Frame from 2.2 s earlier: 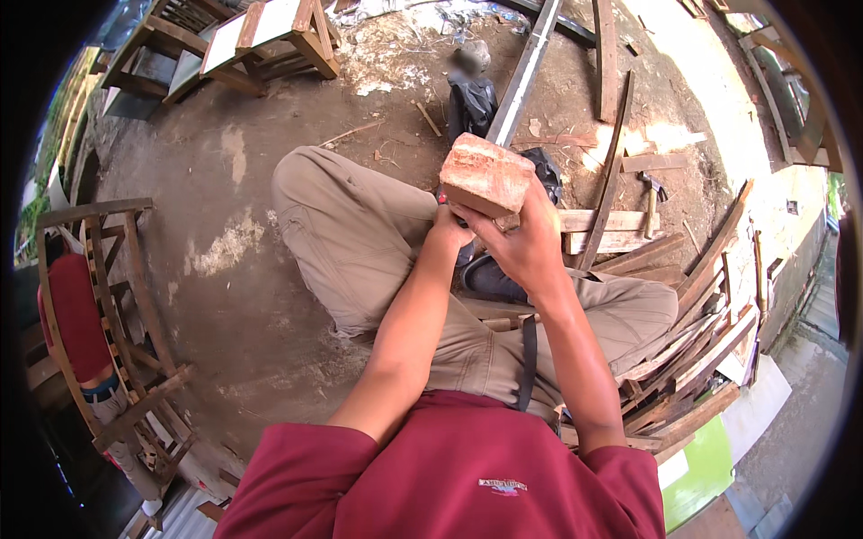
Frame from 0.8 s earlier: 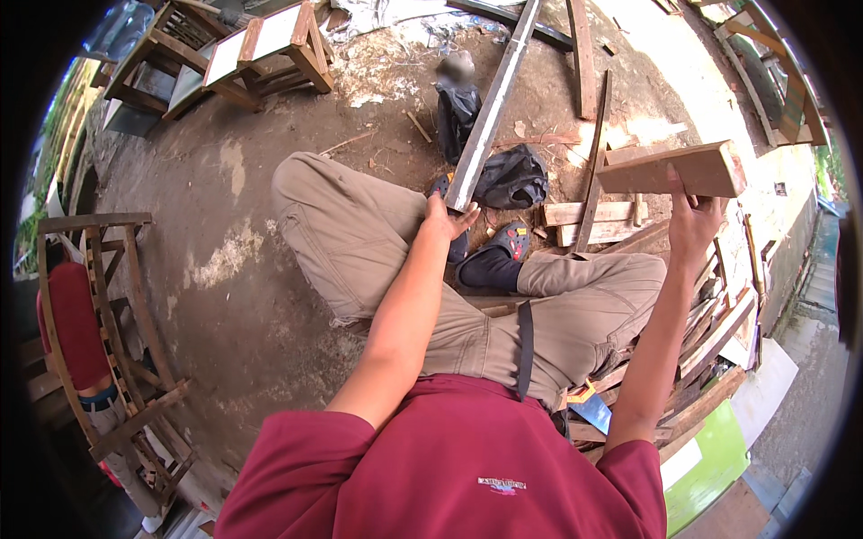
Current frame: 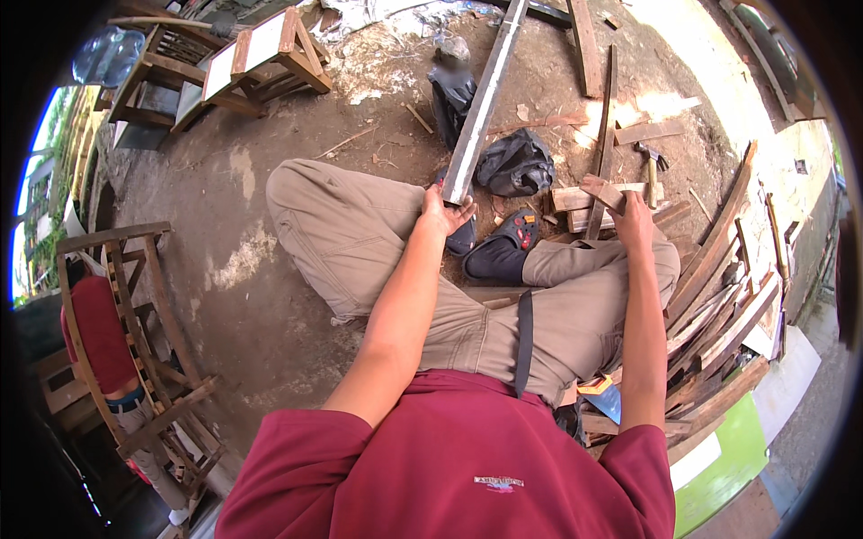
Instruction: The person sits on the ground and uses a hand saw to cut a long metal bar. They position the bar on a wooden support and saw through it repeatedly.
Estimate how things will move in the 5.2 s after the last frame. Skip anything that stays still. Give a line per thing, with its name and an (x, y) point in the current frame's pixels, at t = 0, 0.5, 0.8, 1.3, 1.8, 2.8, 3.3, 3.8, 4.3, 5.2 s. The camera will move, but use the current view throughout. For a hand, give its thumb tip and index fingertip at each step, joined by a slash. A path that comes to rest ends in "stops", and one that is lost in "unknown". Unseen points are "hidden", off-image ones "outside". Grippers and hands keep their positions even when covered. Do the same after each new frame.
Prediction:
short wooden block: (610, 197) (603, 190) (616, 183) (674, 216) stops
long gray bar with white stripe: (485, 97) (505, 85) (532, 85) (604, 126) (677, 204) (690, 205) (721, 192) (730, 166) (731, 211) (657, 181)
hand saw with orange handle: (603, 398) (603, 398) (603, 398) (603, 398) (603, 398) (603, 398) (603, 398) (603, 398) (603, 398) (582, 411)
left hand: (435, 182)/(460, 188) (464, 173)/(465, 182) (497, 174)/(506, 186) (594, 224)/(588, 241) (662, 269)/(643, 263) (739, 339)/(748, 310) (714, 284)/(756, 261) (734, 218)/(767, 201) (716, 245)/(744, 233) (664, 249)/(677, 229)
right hand: (614, 210)/(625, 195) (623, 205)/(627, 204) (632, 207)/(639, 210) (624, 237)/(589, 230) (666, 286)/(652, 280) (722, 398)/(712, 380) (786, 410)/(773, 388) (791, 391)/(786, 381) (711, 397)/(702, 395) (576, 372)/(579, 378)

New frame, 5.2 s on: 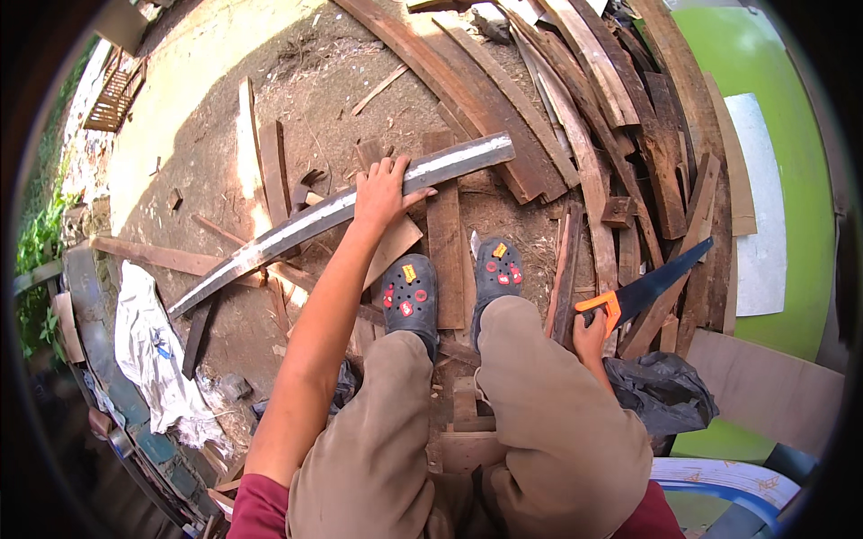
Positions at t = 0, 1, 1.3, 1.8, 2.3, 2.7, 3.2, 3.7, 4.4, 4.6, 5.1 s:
long gray bar with white stripe: (330, 212) (349, 198) (354, 191) (346, 196) (344, 196) (344, 199) (345, 199) (348, 196) (343, 201) (348, 194) (349, 196)
hand saw with orange handle: (638, 292) (560, 164) (524, 177) (506, 181) (517, 203) (519, 202) (509, 173) (503, 160) (521, 212) (502, 152) (511, 178)
left hand: (435, 193)/(406, 158) (466, 137)/(448, 127) (459, 126)/(448, 137) (475, 143)/(450, 138) (476, 144)/(451, 138) (479, 147)/(450, 142) (479, 144)/(449, 138) (461, 131)/(452, 138) stops
right hand: (583, 317)/(593, 309) (570, 236)/(566, 244) (538, 229)/(537, 237) (521, 234)/(528, 241) (536, 255)/(542, 262) (536, 253)/(536, 255) (528, 234)/(528, 236) (522, 218)/(522, 223) (540, 260)/(538, 262) (516, 209)/(518, 216) (527, 233)/(527, 238)

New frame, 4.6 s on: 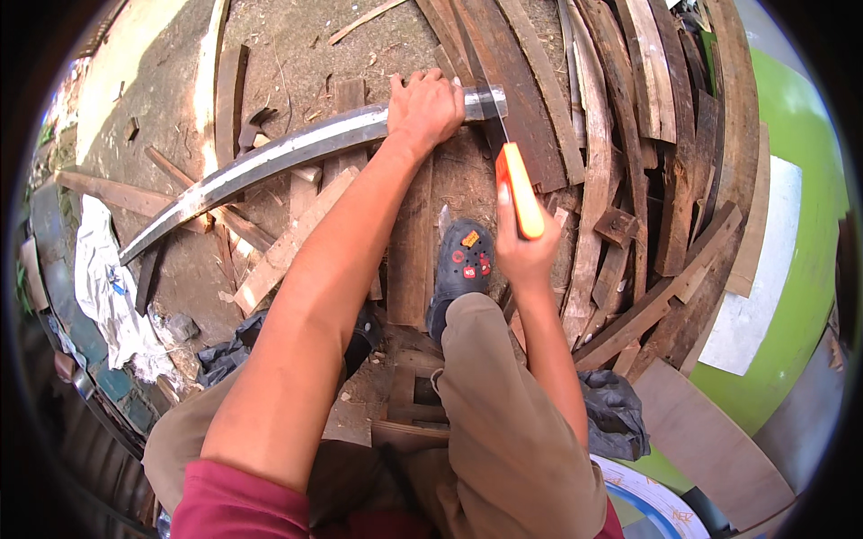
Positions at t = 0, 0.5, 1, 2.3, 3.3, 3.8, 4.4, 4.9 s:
long gray bar with white stripe: (305, 144) (305, 147) (308, 142) (313, 146) (318, 93) (331, 147) (325, 147) (350, 155)
hand saw with orange handle: (503, 131) (505, 165) (516, 217) (555, 151) (558, 156) (558, 156) (585, 179) (586, 164)
left hand: (456, 88)/(443, 95) (458, 90)/(443, 96) (458, 90)/(442, 97) (436, 141)/(420, 96) (410, 91)/(386, 43) (458, 144)/(436, 103) (468, 85)/(445, 85) (510, 104)/(486, 97)
right hand: (501, 209)/(501, 216) (506, 243)/(505, 247) (517, 286)/(517, 276) (505, 239)/(537, 213) (424, 148)/(455, 118) (507, 242)/(535, 218) (581, 254)/(592, 242) (591, 254)/(604, 235)

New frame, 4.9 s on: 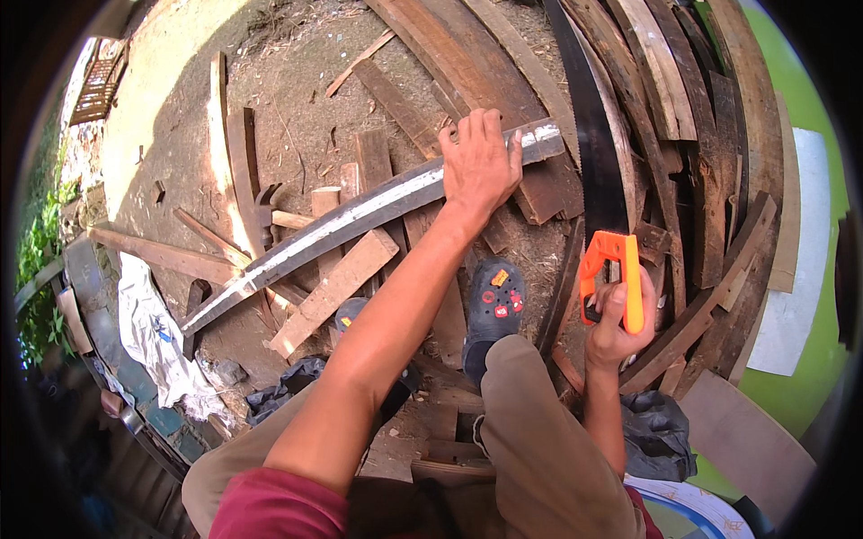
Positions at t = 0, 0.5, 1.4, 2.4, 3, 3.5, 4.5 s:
hand saw with orange handle: (601, 189) (571, 214) (556, 169) (561, 189) (576, 290) (580, 283) (556, 167)
left hand: (515, 133)/(491, 129) (487, 155)/(464, 159) (492, 145)/(472, 170) (494, 148)/(473, 171) (499, 147)/(478, 172) (496, 147)/(477, 172) (500, 140)/(478, 173)
right hand: (617, 288)/(630, 263) (577, 295)/(598, 272) (563, 246)/(569, 265) (573, 265)/(574, 282) (583, 357)/(580, 365) (582, 350)/(582, 356) (566, 276)/(568, 287)

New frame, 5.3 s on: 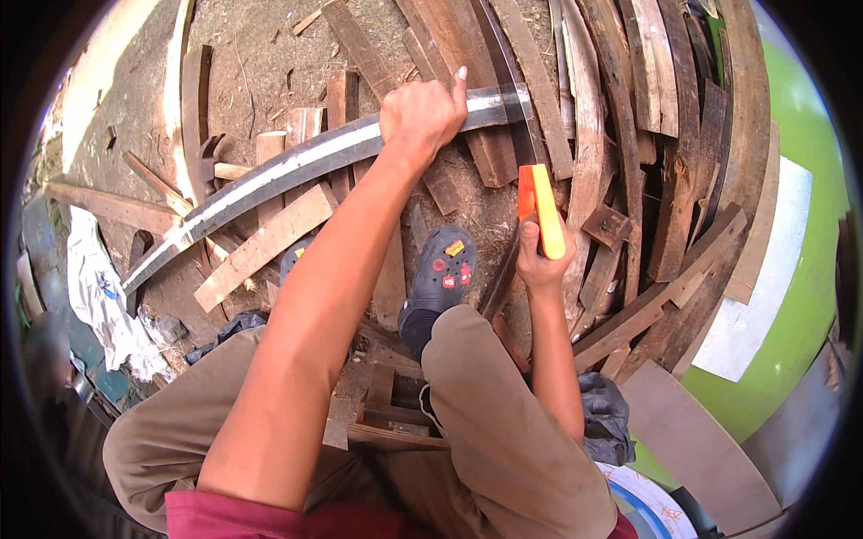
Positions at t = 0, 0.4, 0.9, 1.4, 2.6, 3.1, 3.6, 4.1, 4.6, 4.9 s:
hand saw with orange handle: (527, 137) (517, 178) (520, 174) (520, 164) (530, 149) (529, 150) (531, 149) (523, 146) (523, 257) (518, 240)
left hand: (464, 80)/(432, 113) (469, 119)/(444, 116) (465, 107)/(448, 120) (466, 110)/(451, 131) (377, 151)/(368, 148) (405, 160)/(402, 148) (472, 116)/(445, 112) (478, 105)/(449, 131) (471, 107)/(450, 132) (476, 105)/(453, 124)
right hand: (520, 224)/(525, 226) (496, 264)/(499, 268) (510, 263)/(513, 279) (515, 263)/(514, 276) (527, 234)/(525, 243) (527, 234)/(521, 241) (530, 234)/(527, 248) (517, 233)/(516, 244) (521, 329)/(517, 331) (514, 302)/(514, 297)

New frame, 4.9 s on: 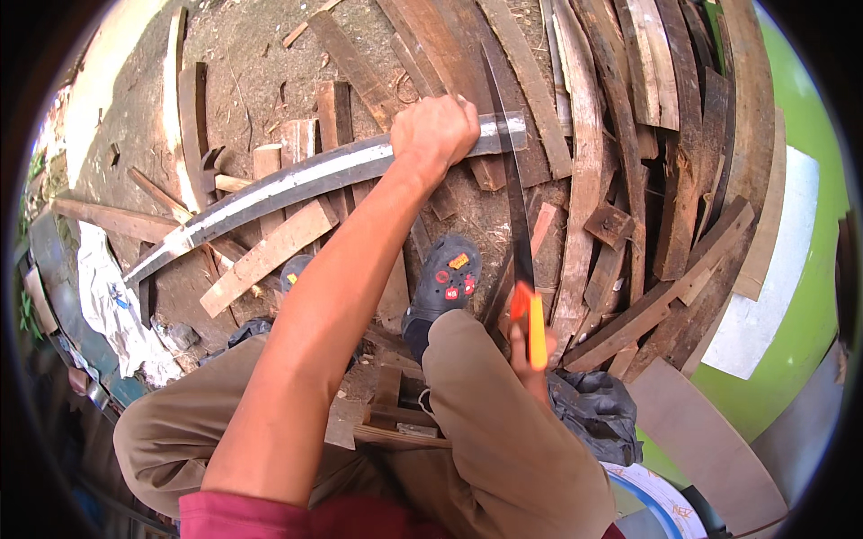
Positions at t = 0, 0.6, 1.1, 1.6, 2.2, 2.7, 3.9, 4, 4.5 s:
hand saw with orange handle: (520, 243) (524, 174) (522, 126) (527, 123) (528, 205) (590, 235) (527, 246) (529, 258) (531, 220)
left hand: (476, 105)/(455, 124) (472, 96)/(453, 122) (470, 96)/(454, 120) (473, 96)/(457, 119) (471, 74)/(441, 102) (450, 152)/(441, 112) (444, 146)/(445, 120) (442, 150)/(443, 125) (449, 147)/(449, 122)
right hand: (516, 305)/(516, 300) (522, 256)/(523, 273) (521, 227)/(522, 244) (525, 224)/(526, 241) (532, 289)/(533, 299) (560, 334)/(558, 344) (524, 332)/(525, 332) (528, 345)/(527, 340) (532, 293)/(530, 301)

